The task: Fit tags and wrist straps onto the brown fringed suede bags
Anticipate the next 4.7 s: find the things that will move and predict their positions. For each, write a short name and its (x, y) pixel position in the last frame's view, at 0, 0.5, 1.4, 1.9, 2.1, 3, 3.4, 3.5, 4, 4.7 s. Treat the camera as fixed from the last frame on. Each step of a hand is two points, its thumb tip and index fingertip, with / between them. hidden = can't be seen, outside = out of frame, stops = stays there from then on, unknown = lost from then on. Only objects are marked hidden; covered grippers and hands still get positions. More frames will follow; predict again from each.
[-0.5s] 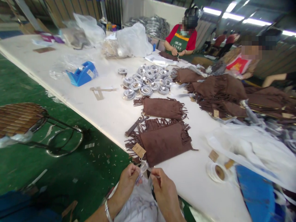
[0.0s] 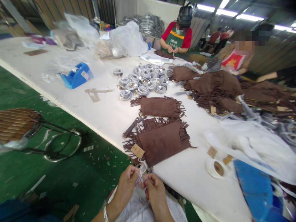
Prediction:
wrist strap in clear plastic sleeve: (140, 178) (139, 178) (140, 177) (140, 177) (140, 177) (135, 183) (141, 183) (140, 183) (141, 184) (136, 187)
left hand: (140, 169)/(140, 175) (139, 170)/(139, 175) (140, 170)/(139, 175) (141, 170)/(139, 176) (141, 171)/(140, 176) (144, 175)/(142, 175) (142, 172)/(141, 177) (142, 174)/(141, 178) (143, 175)/(144, 178) (140, 171)/(138, 177)
right hand: (145, 177)/(143, 181) (147, 174)/(146, 182) (145, 174)/(143, 181) (145, 175)/(143, 182) (144, 174)/(143, 181) (143, 176)/(144, 181) (146, 168)/(141, 176) (144, 167)/(140, 176) (146, 169)/(142, 177) (145, 170)/(142, 176)

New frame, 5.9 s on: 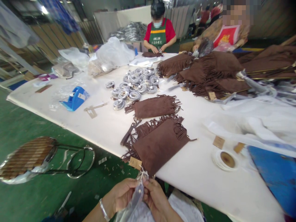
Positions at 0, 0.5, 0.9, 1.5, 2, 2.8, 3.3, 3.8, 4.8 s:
brown fringed suede bag with tag: (160, 144) (160, 144) (160, 144) (160, 144) (160, 144) (160, 144) (159, 144) (156, 147) (159, 122)
wrist strap in clear plastic sleeve: (135, 199) (128, 207) (127, 203) (111, 218) (114, 211) (109, 219) (136, 188) (137, 183) (148, 179)
left hand: (143, 183)/(141, 187) (141, 180)/(140, 186) (143, 184)/(141, 191) (118, 204)/(120, 216) (113, 210)/(118, 218) (103, 221)/outside unknown
right hand: (143, 178)/(143, 182) (141, 179)/(143, 182) (142, 183)/(142, 183) (148, 184)/(143, 175) (148, 181)/(143, 175) (147, 181)/(142, 175) (151, 182)/(143, 175) (172, 148)/(183, 141) (161, 133)/(160, 123)

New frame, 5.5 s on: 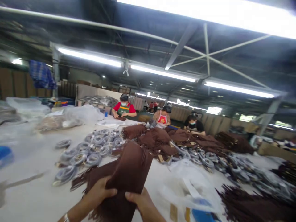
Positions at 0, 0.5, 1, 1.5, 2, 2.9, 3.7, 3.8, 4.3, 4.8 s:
brown fringed suede bag with tag: (129, 179) (146, 158) (159, 135) stops
brown fringed suede bag: (99, 175) (99, 175) (117, 157) (116, 164) (115, 194) outside (124, 216) (124, 216) outside (145, 221)
right hand: (128, 197)/(126, 183) (149, 150)/(147, 149) (143, 148)/(143, 147) (129, 170)/(128, 173) (136, 181)/(134, 181) outside/(118, 218) outside outside outside outside

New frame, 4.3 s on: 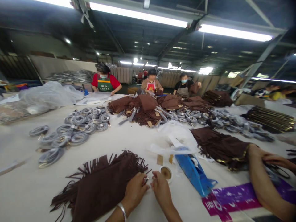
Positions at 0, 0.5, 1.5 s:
brown fringed suede bag: (104, 186) (110, 183) (109, 182)
left hand: (145, 187)/(148, 180) (146, 179)/(146, 182) (146, 177)/(143, 181)
right hand: (153, 177)/(151, 174) (152, 178)/(150, 181) (151, 176)/(150, 181)

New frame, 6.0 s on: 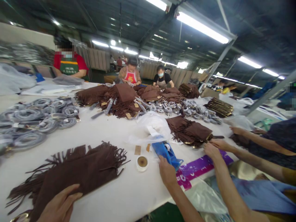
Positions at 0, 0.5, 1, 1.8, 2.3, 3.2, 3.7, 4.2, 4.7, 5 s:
brown fringed suede bag: hidden (79, 177) (79, 177) (79, 177) (79, 177) (65, 191) (63, 191) (64, 191) (60, 204) (58, 208)
small piece of clear tape: hidden hidden hidden (139, 187) outside outside outside outside outside outside
right hand: (163, 163)/(161, 159) (161, 160)/(158, 159) (162, 166)/(162, 169) (145, 186)/(144, 186) outside outside outside outside outside outside

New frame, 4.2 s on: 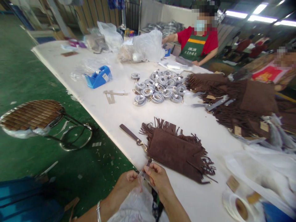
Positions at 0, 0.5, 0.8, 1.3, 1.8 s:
brown fringed suede bag: (175, 154) (170, 159) stops
small piece of clear tape: (142, 175) (135, 183) (130, 189) (135, 182) (136, 181)
left hand: (142, 178)/(140, 183) (135, 183)/(131, 188) (134, 184)/(131, 190) (138, 180)/(139, 183) (141, 173)/(141, 181)
right hand: (146, 166)/(150, 173) (144, 175)/(143, 178) (147, 175)/(142, 168) (147, 175)/(142, 168) (148, 177)/(142, 169)

